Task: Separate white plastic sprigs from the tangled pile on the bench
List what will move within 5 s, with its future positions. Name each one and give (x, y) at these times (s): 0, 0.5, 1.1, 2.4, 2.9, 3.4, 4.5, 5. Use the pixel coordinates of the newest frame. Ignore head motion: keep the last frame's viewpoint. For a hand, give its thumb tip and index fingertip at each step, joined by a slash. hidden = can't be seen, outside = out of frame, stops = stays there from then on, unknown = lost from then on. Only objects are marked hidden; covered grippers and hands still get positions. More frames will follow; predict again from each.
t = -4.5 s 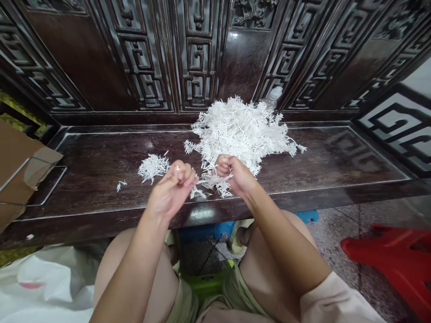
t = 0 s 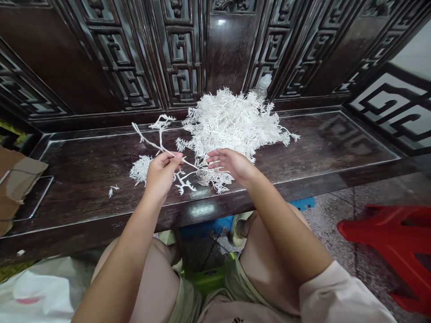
bare white plastic branch: (171, 154) (168, 155) (173, 157) (190, 170) (198, 170) (196, 167) stops
left hand: (183, 154)/(182, 155) (174, 151)/(176, 157) (176, 154)/(180, 156) (190, 169)/(190, 167) (202, 167)/(200, 172) (196, 161)/(192, 166) (191, 166)/(193, 155) (193, 161)/(193, 171)
right hand: (217, 150)/(208, 156) (218, 147)/(211, 155) (218, 148)/(212, 155) (206, 160)/(208, 165) (203, 165)/(206, 169) (202, 160)/(207, 160) (199, 170)/(199, 173) (197, 164)/(201, 163)

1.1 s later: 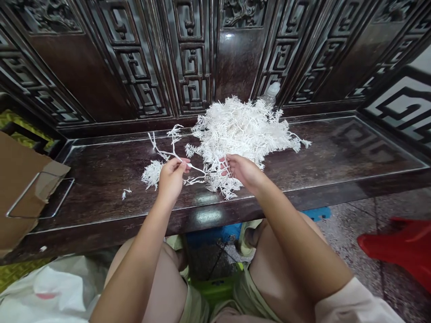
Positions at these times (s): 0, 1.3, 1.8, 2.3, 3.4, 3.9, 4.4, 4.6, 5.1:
bare white plastic branch: (183, 162) (201, 175) (209, 176) (207, 172) (201, 174) (204, 173) (205, 173) (207, 172) (221, 173)
left hand: (187, 160)/(190, 162) (199, 174)/(200, 172) (211, 173)/(209, 177) (206, 166)/(202, 171) (201, 172)/(202, 161) (203, 167)/(202, 176) (204, 170)/(202, 181) (205, 169)/(201, 181) (151, 164)/(154, 166)
right hand: (227, 154)/(221, 161) (215, 166)/(217, 171) (212, 170)/(215, 174) (211, 166)/(216, 165) (208, 175)/(208, 178) (207, 169)/(210, 168) (208, 169)/(213, 178) (208, 167)/(216, 177) (242, 148)/(242, 158)

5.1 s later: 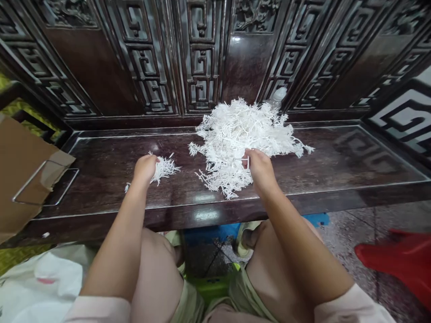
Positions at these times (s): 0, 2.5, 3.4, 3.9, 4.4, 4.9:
bare white plastic branch: (228, 170) (64, 158) (66, 181) (67, 194) stops
left hand: (156, 160)/(159, 162) (51, 171)/(52, 165) unknown
right hand: (247, 149)/(247, 158) (218, 169)/(214, 173) (213, 175)/(209, 180) (215, 173)/(212, 178) (232, 164)/(234, 170) (251, 147)/(247, 150)

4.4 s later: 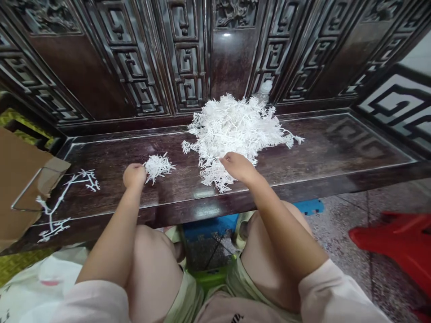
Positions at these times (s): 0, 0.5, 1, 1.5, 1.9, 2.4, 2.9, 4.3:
leafy white plastic branch: hidden hidden (226, 163) (207, 153) (192, 172) (171, 170) (163, 161) (203, 162)
right hand: (221, 158)/(224, 164) (237, 141)/(234, 144) (241, 141)/(236, 144) (239, 132)/(228, 137) (216, 150)/(195, 154) (224, 162)/(218, 153) (225, 165)/(223, 160) (203, 161)/(203, 167)

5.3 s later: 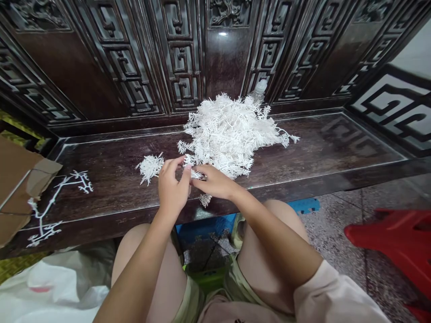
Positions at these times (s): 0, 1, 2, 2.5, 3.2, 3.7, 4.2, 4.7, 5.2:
leafy white plastic branch: (197, 176) (205, 187) (226, 167) (210, 183) (209, 184) (214, 183) (213, 184) (212, 183) (218, 174)
handful of white plastic bits: hidden hidden hidden hidden (195, 175) (187, 172) (192, 175) (188, 172) (174, 175)
left hand: (189, 166)/(187, 159) (191, 167)/(193, 166) (145, 154)/(148, 165) (192, 166)/(194, 174) (194, 169)/(192, 176) (183, 166)/(189, 169) (193, 164)/(197, 171) (198, 166)/(198, 173) (175, 167)/(173, 172)
right hand: (190, 178)/(192, 180) (195, 170)/(191, 167) (222, 146)/(223, 151) (197, 168)/(196, 171) (201, 171)/(203, 174) (200, 167)/(200, 170) (199, 168)/(198, 172) (200, 166)/(199, 171) (215, 153)/(212, 156)

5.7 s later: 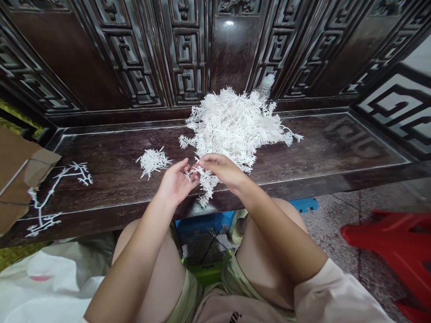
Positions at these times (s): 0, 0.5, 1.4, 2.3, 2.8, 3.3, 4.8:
leafy white plastic branch: (207, 180) (210, 178) (217, 180) (213, 176) (215, 176) (209, 183) (211, 179)
handful of white plastic bits: (188, 175) (189, 168) (186, 165) (182, 171) (179, 171) (189, 174) hidden
left hand: (188, 160)/(186, 166) (205, 164)/(204, 168) (196, 159)/(195, 169) (184, 164)/(181, 166) (184, 161)/(179, 164) (192, 161)/(187, 170) (206, 162)/(205, 165)
right hand: (200, 163)/(199, 165) (203, 159)/(201, 161) (206, 160)/(208, 164) (208, 157)/(209, 159) (208, 158)/(208, 160) (202, 163)/(201, 166) (205, 158)/(204, 161)

